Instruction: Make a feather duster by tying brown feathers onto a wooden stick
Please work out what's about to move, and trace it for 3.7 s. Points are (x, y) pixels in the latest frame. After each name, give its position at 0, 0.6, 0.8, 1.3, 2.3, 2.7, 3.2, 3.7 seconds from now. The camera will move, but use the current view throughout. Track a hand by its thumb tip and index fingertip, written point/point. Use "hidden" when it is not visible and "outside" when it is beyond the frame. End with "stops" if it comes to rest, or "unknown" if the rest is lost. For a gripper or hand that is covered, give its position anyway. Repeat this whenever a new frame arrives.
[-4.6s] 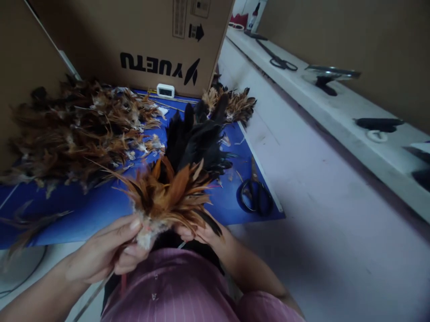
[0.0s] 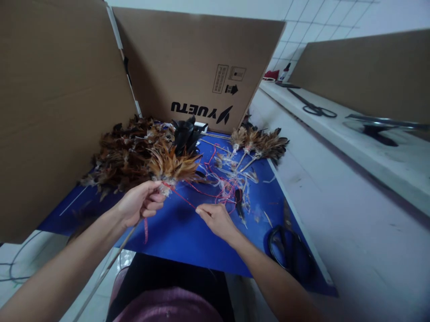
feather duster on wooden stick: (171, 166) (166, 169) (170, 172) (173, 176) (192, 219) (213, 286) (210, 268) (208, 250)
red string: (183, 198) (176, 200) (171, 199) (168, 201) hidden hidden hidden hidden
left hand: (163, 182)/(153, 193) (159, 186)/(151, 199) (163, 189)/(155, 200) (167, 194)/(157, 207) (169, 234)/(168, 242) (170, 286)/(174, 288) (171, 256)/(180, 258) (189, 235)/(184, 231)
right hand: (199, 210)/(202, 221) (194, 224)/(193, 201) (170, 218)/(174, 196) (172, 201)/(175, 208) unknown

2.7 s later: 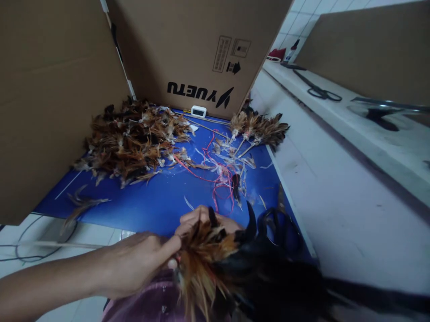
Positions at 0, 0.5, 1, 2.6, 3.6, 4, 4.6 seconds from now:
feather duster on wooden stick: (208, 259) (205, 245) (204, 229) hidden (164, 149) (158, 155) (150, 163)
red string: hidden hidden hidden (173, 195) (164, 214) (167, 218) (169, 225)
left hand: (167, 260)/(171, 262) (169, 235)/(177, 236) (185, 216)/(181, 213) unknown

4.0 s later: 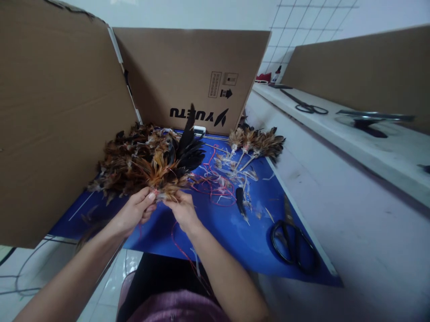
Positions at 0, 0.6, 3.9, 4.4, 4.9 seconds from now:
feather duster on wooden stick: (165, 174) (158, 181) (172, 190) (153, 166) (145, 135)
red string: (175, 234) (177, 242) (176, 252) (177, 239) (154, 214)
left hand: (158, 192)/(154, 199) (148, 198)/(144, 210) (164, 210)/(160, 223) (148, 191)/(147, 202) (144, 155)/(147, 160)
right hand: (161, 198)/(161, 192) (158, 204)/(156, 203) unknown

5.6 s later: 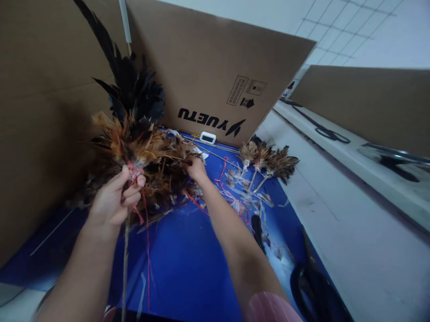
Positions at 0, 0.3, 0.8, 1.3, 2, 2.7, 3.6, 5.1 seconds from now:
feather duster on wooden stick: (134, 143) (152, 153) (175, 169) (179, 169) (181, 170) (178, 171) (176, 166) outside
red string: (148, 237) (148, 247) (143, 280) (142, 284) (145, 279) (143, 295) (212, 250) hidden
small brown feather: (190, 161) (208, 157) (193, 178) hidden hidden hidden hidden hidden
left hand: (130, 169)/(137, 176) (151, 173)/(154, 182) (175, 185)/(172, 195) (179, 187)/(177, 199) (180, 192)/(179, 200) (177, 188)/(176, 204) (173, 186)/(171, 202) unknown
right hand: (182, 166)/(182, 164) (199, 173)/(202, 172) (178, 192)/(178, 201) (176, 190)/(180, 194) (175, 191)/(185, 191) (180, 208)/(178, 194) (185, 202)/(185, 204) (234, 311)/outside

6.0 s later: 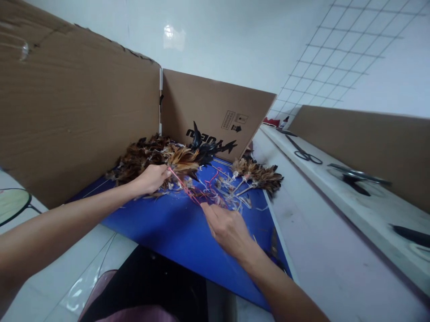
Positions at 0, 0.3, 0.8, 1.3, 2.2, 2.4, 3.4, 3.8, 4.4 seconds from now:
feather duster on wooden stick: (183, 161) (186, 167) (193, 183) (189, 185) (192, 193) (191, 193) (180, 197) (182, 199) (188, 198)
red string: (185, 186) (187, 200) (188, 205) (179, 200) (179, 210) (179, 210) (167, 214) (176, 248) (175, 217)
left hand: (171, 174)/(166, 180) (179, 179)/(172, 187) (182, 194)/(177, 202) (181, 195)/(177, 204) (182, 200)/(179, 208) (182, 201)/(179, 207) (170, 211)/(167, 225) (171, 215)/(165, 228) (176, 218)/(173, 225)
right hand: (209, 213)/(201, 204) (200, 223)/(194, 216) (197, 224)/(192, 224) (180, 205)/(183, 204) (182, 207)/(183, 207) (183, 208)/(184, 209) (175, 213)/(181, 224) (175, 217)/(183, 230) (178, 215)/(180, 223)

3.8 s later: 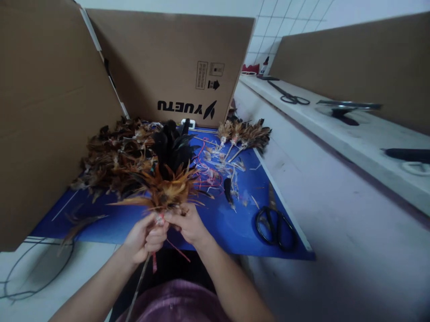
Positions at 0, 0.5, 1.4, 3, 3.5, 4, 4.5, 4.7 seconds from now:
feather duster on wooden stick: (168, 190) (175, 187) (171, 189) (175, 188) (171, 190) (160, 188) (158, 192) (161, 193)
red string: (175, 247) (165, 212) (163, 206) (179, 246) (162, 219) (153, 220) (150, 216) (153, 218)
left hand: (160, 213)/(158, 228) (167, 213)/(167, 220) (165, 214)/(165, 221) (167, 209)/(167, 219) (160, 213)/(159, 226) (150, 220)/(153, 231) (148, 221)/(150, 231) (151, 219)/(151, 234)
right hand: (164, 215)/(179, 223) (168, 210)/(173, 216) (164, 210)/(169, 215) unknown

